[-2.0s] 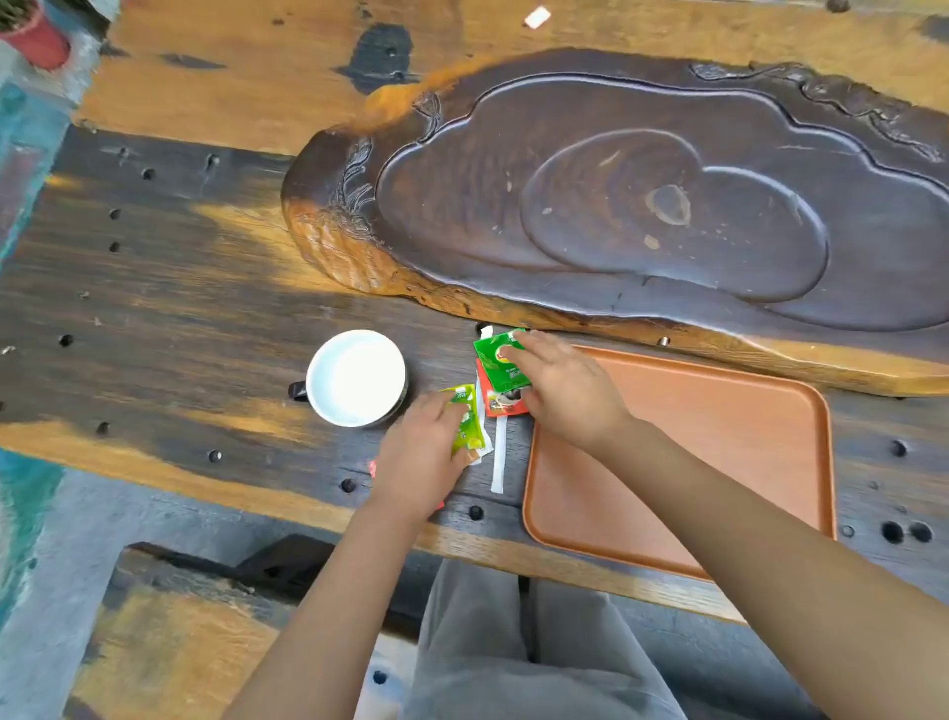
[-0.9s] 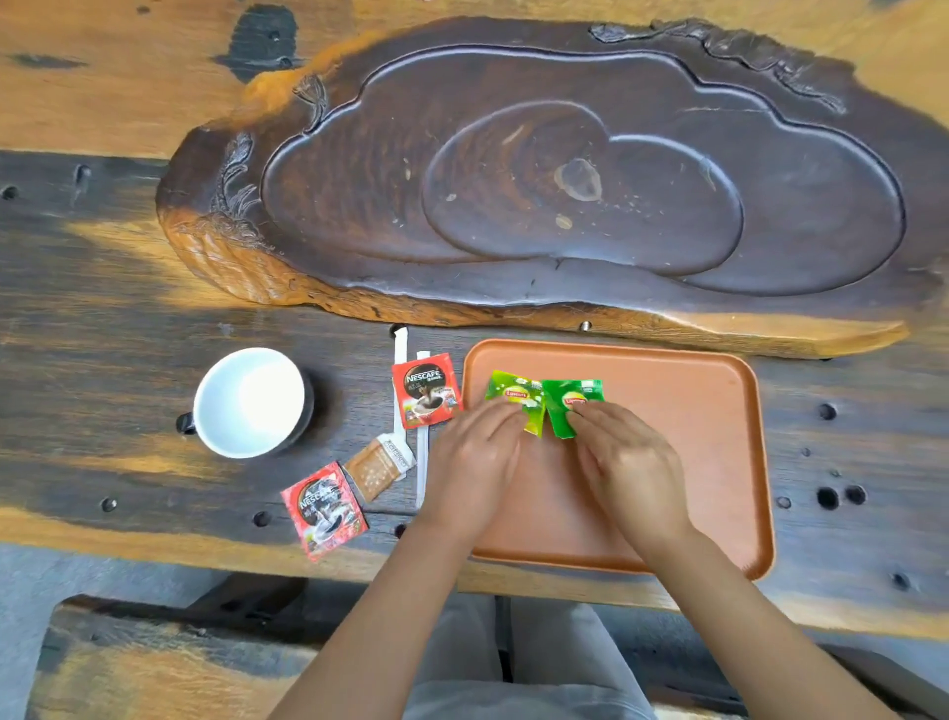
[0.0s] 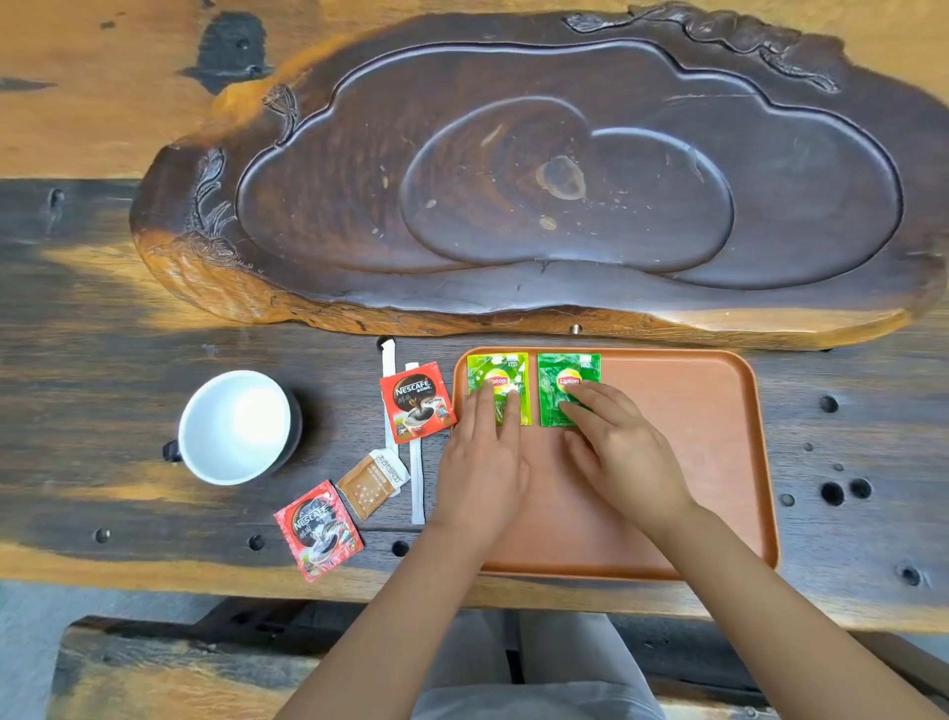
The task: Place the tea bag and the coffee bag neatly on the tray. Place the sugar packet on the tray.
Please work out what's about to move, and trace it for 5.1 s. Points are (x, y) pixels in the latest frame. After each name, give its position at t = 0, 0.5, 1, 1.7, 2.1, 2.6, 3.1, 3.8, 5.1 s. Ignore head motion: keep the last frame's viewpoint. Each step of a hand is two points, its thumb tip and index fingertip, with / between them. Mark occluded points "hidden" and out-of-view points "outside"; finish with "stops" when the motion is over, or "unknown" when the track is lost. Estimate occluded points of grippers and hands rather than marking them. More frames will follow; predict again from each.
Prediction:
red Nescafe coffee sachet: (319, 530) (319, 530) (337, 522) (433, 456) (509, 489) (501, 472) (500, 467) (495, 473) (495, 473)
red Nescafe coffee sachet: (417, 401) (417, 401) (416, 401) (521, 436) (579, 485) (579, 476) (575, 470) stops
brown sugar packet: (372, 482) (372, 482) (372, 482) (372, 482) (372, 482) (372, 482) (372, 482) (382, 478) (514, 542)
brown sugar packet: hidden hidden hidden (414, 402) (414, 402) (414, 402) (414, 402) (412, 403) (579, 548)
left hand: (509, 469)/(507, 405) (432, 492)/(428, 447) (337, 573)/(330, 535) (398, 475)/(406, 457) (512, 538)/(518, 521) (510, 525)/(517, 489) (508, 528)/(514, 485) (380, 519)/(366, 479) (504, 569)/(502, 555)
right hand: (574, 438)/(567, 410) (516, 432)/(500, 392) (452, 436)/(432, 417) (572, 455)/(546, 437) (604, 523)/(586, 505) (592, 527)/(573, 488) (586, 520)/(568, 482) (455, 442)/(438, 408) (603, 565)/(603, 560)

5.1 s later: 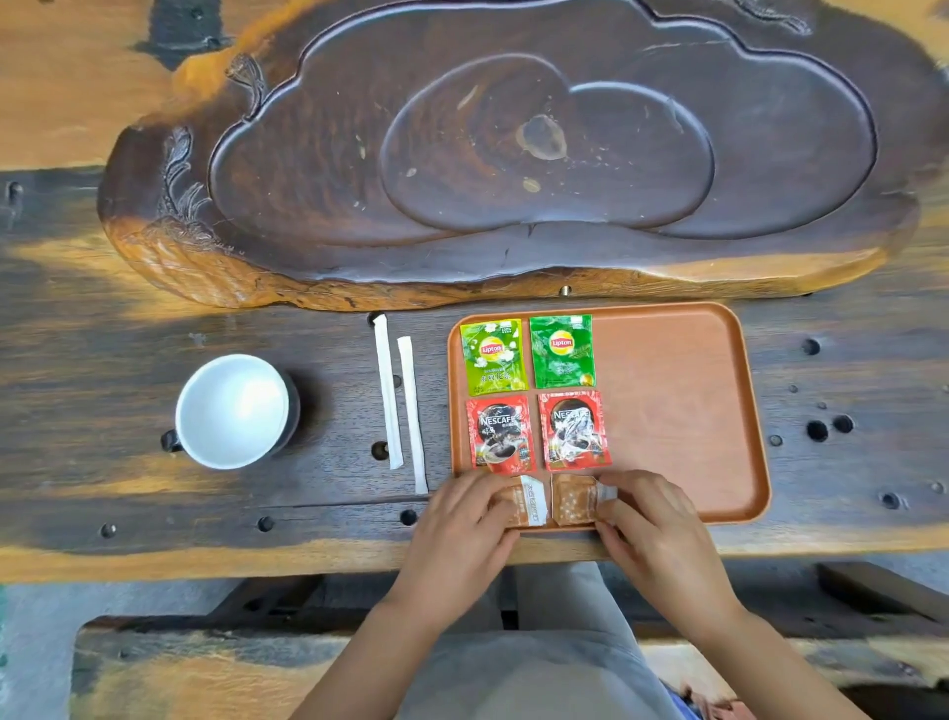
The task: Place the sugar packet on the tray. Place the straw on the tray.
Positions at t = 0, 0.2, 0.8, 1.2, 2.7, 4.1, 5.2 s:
white paper-wrapped straw: (389, 392) (389, 392) (389, 392) (389, 392) (529, 407) (635, 417) (582, 126)
white paper-wrapped straw: (412, 414) (412, 414) (412, 414) (412, 414) (649, 371) (686, 411) (632, 129)
left hand: (512, 527)/(509, 514) (522, 559)/(522, 521) (519, 565)/(524, 521) (378, 414)/(370, 397) (528, 402)/(530, 387) (654, 489)/(638, 401) (480, 413)/(456, 382)
right hand: (605, 515)/(605, 510) (599, 520)/(586, 494) (594, 548)/(573, 507) (469, 440)/(476, 412) (653, 395)/(653, 379) (689, 443)/(689, 383) (735, 411)/(754, 370)

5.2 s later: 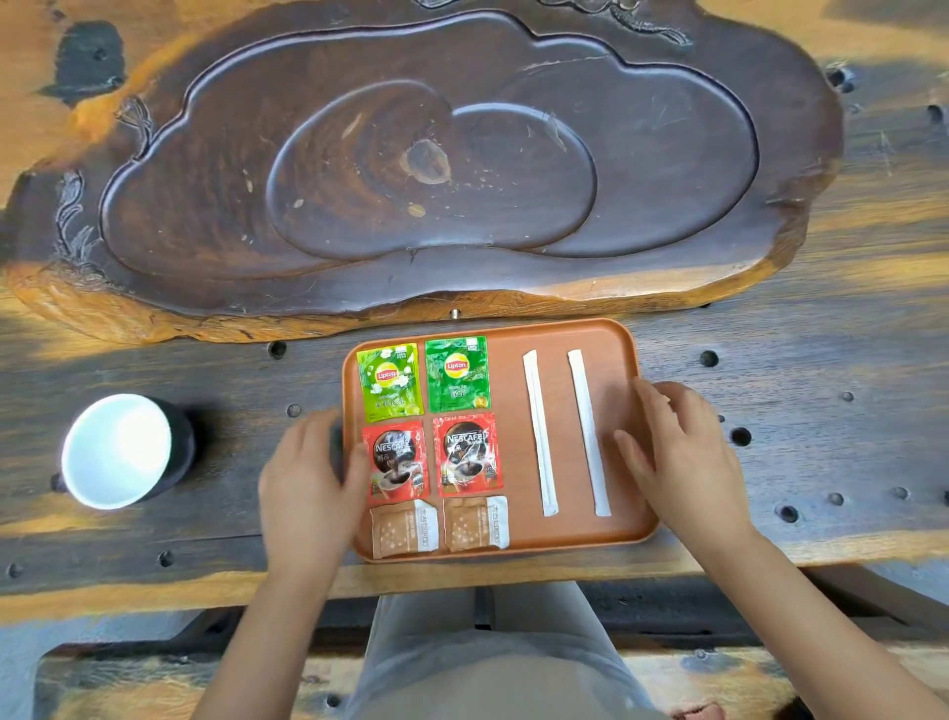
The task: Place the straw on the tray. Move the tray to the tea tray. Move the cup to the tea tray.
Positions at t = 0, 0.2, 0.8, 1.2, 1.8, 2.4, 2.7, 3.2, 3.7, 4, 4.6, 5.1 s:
orange-brown plastic tray: (497, 439) (498, 440) (482, 451) (444, 394) (412, 141) (420, 150) stops
black cup with white interior: (123, 451) (123, 451) (123, 451) (123, 451) (123, 451) (123, 451) (123, 451) (123, 451) (123, 451) (123, 451) (127, 451) (139, 403)
left hand: (359, 443)/(339, 412) (367, 473)/(328, 436) (321, 495)/(340, 467) (253, 448)/(268, 410) (231, 191)/(245, 158) (260, 187)/(277, 165) (263, 188)/(278, 165) (259, 193)/(270, 183) (182, 310)/(201, 298) (102, 440)/(97, 403) (73, 490)/(84, 475) (77, 440)/(87, 433)
right hand: (622, 430)/(643, 387) (621, 439)/(648, 383) (648, 454)/(630, 393) (633, 387)/(611, 318) (593, 126)/(576, 69) (577, 134)/(562, 90) (577, 135)/(561, 92) (567, 140)/(561, 108) (407, 318)/(404, 299) (363, 398)/(364, 369) (347, 408)/(357, 370) (350, 408)/(351, 365)

